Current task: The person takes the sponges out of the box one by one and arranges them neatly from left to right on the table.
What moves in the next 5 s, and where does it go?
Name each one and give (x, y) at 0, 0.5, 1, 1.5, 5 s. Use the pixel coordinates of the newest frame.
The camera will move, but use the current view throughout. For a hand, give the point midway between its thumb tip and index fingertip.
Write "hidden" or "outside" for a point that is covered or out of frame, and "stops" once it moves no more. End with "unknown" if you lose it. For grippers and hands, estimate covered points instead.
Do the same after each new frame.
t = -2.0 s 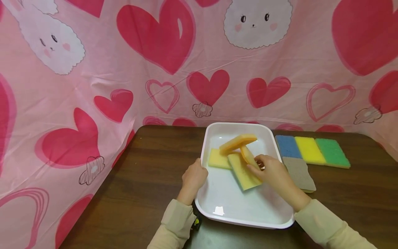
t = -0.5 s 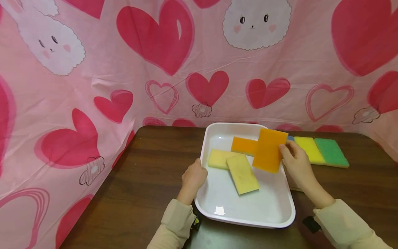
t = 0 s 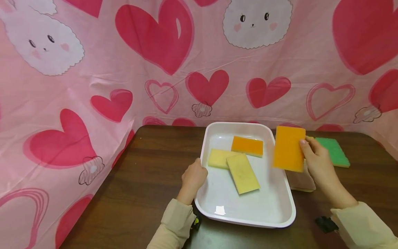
orange sponge: (289, 148) (309, 153) (325, 162) (330, 170) hidden
right hand: (305, 139) (325, 146) (341, 155) (347, 163) unknown

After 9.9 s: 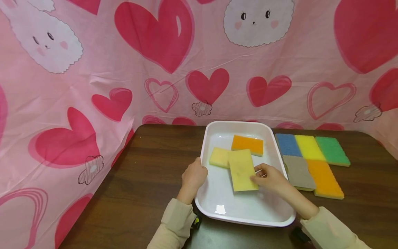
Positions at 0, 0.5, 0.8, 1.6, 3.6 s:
pale yellow sponge with dark backing: (243, 170) (247, 166) (256, 161) (288, 151) hidden
right hand: (254, 178) (259, 173) (268, 167) (305, 156) unknown

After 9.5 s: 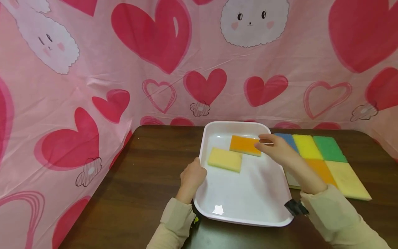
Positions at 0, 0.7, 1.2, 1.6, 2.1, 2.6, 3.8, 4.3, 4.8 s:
right hand: (258, 142) (237, 153) (236, 157) (236, 160) (236, 161) (236, 162) (234, 159) (237, 158) (239, 154)

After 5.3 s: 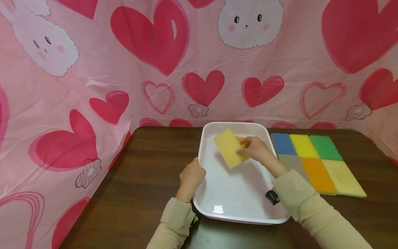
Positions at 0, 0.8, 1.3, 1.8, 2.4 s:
pale yellow sponge: (231, 148) (244, 143) (254, 144) (266, 148) (285, 156)
right hand: (240, 149) (254, 146) (266, 148) (279, 152) (301, 158)

